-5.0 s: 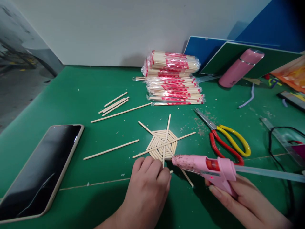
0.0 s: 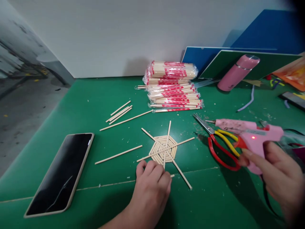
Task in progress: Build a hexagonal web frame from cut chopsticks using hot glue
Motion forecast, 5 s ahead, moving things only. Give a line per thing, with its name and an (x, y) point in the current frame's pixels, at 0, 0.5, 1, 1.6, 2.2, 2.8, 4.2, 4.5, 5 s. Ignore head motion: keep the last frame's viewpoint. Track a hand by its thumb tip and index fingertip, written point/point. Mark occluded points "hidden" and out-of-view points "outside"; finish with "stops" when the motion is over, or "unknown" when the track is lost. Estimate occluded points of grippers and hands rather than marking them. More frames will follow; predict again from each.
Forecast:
pink hot glue gun: (250, 134) (234, 123) (234, 125) stops
short cut chopstick piece: (172, 176) (170, 170) (168, 164) (166, 164) (169, 163) stops
left hand: (167, 177)/(169, 184) (168, 165)/(170, 171) (165, 170)/(164, 166) (161, 169)/(165, 163) (161, 169)/(166, 161) (161, 171)/(171, 161) (169, 162)/(172, 158) stops
right hand: (241, 150)/(245, 152) (240, 127)/(239, 127) (181, 166)/(176, 161) (172, 164)/(169, 167) (177, 164)/(176, 163) (177, 166)/(177, 159) stops

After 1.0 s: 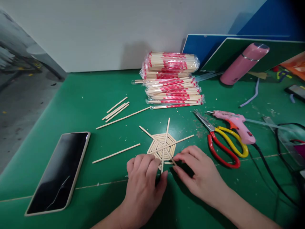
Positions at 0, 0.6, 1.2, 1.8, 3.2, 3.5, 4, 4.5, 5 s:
left hand: (163, 170)/(162, 165) (159, 168)/(163, 162) (159, 168)/(164, 160) (159, 171)/(169, 160) (167, 161)/(170, 157) (166, 162)/(170, 158) (168, 162)/(171, 159) (167, 161)/(170, 159) (166, 165)/(171, 158)
right hand: (179, 166)/(174, 160) (170, 163)/(167, 166) (175, 163)/(174, 162) (175, 165)/(175, 158) (175, 165)/(174, 158) (175, 163)/(174, 158) (175, 163)/(174, 159) (175, 163)/(174, 160) (188, 153)/(187, 151)

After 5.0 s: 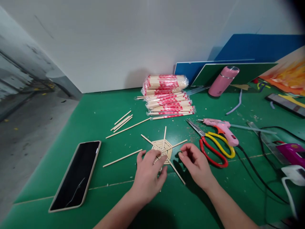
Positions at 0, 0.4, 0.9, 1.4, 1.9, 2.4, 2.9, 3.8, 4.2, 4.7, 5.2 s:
long bare chopstick: (122, 158) (122, 158) (122, 158) (122, 158) (122, 158) (122, 158) (122, 158) (122, 158) (122, 158) (125, 156) (129, 148)
left hand: (164, 166)/(168, 159) (166, 164)/(169, 161) (166, 163)/(169, 160) (166, 163)/(169, 161) (166, 164)/(169, 162) (161, 165)/(168, 156) (165, 170)/(169, 163) (161, 166)/(167, 155) (156, 157)/(157, 160) (158, 156)/(161, 146) (163, 173)/(169, 162)
right hand: (181, 154)/(180, 153) (181, 155)/(180, 153) (174, 166)/(170, 163) (171, 164)/(171, 164) (172, 164)/(174, 164) (173, 164)/(174, 163) (173, 165)/(174, 163) (173, 164)/(174, 163) (173, 164)/(174, 163) (178, 173)/(174, 164) (173, 172)/(172, 168)

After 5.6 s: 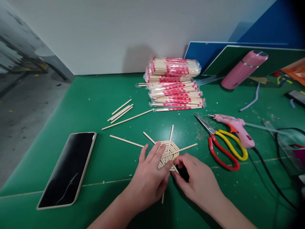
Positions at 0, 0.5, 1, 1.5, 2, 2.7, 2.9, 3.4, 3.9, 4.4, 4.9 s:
left hand: (166, 174)/(175, 163) (166, 173)/(174, 163) (165, 172)/(174, 164) (167, 173)/(174, 163) (168, 175)/(174, 163) (169, 177)/(174, 168) (169, 177)/(174, 168) (168, 176)/(173, 163) (168, 175)/(174, 167) (170, 170)/(174, 164) (168, 166)/(173, 163)
right hand: (176, 171)/(176, 167) (177, 171)/(177, 167) (177, 170)/(177, 167) (176, 170)/(177, 167) (186, 179)/(176, 170) (184, 181)/(175, 175) (186, 179)/(180, 177) (177, 172)/(176, 166) (178, 170)/(177, 165) (178, 169)/(179, 166) (177, 165)/(175, 157)

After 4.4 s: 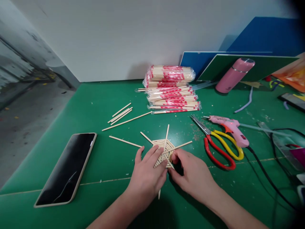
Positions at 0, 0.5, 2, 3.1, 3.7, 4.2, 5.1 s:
right hand: (174, 168)/(174, 165) (172, 164)/(171, 156) (173, 163)/(168, 151) (186, 149)/(186, 137) (233, 134)/(238, 129) unknown

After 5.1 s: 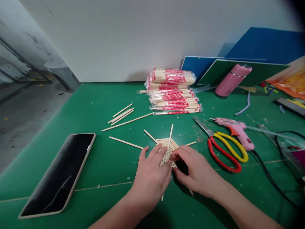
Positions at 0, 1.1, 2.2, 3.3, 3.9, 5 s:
long bare chopstick: (127, 142) (127, 142) (127, 142) (127, 141) (151, 152) (151, 170)
left hand: (170, 167)/(174, 162) (171, 165)/(174, 160) (140, 146)/(140, 134) (130, 146)/(133, 145) (156, 157)/(158, 157) (164, 171)/(166, 170)
right hand: (178, 167)/(174, 163) (177, 167)/(174, 163) (180, 166)/(177, 160) (181, 170)/(185, 175) (180, 161)/(184, 166) (192, 150)/(193, 148)

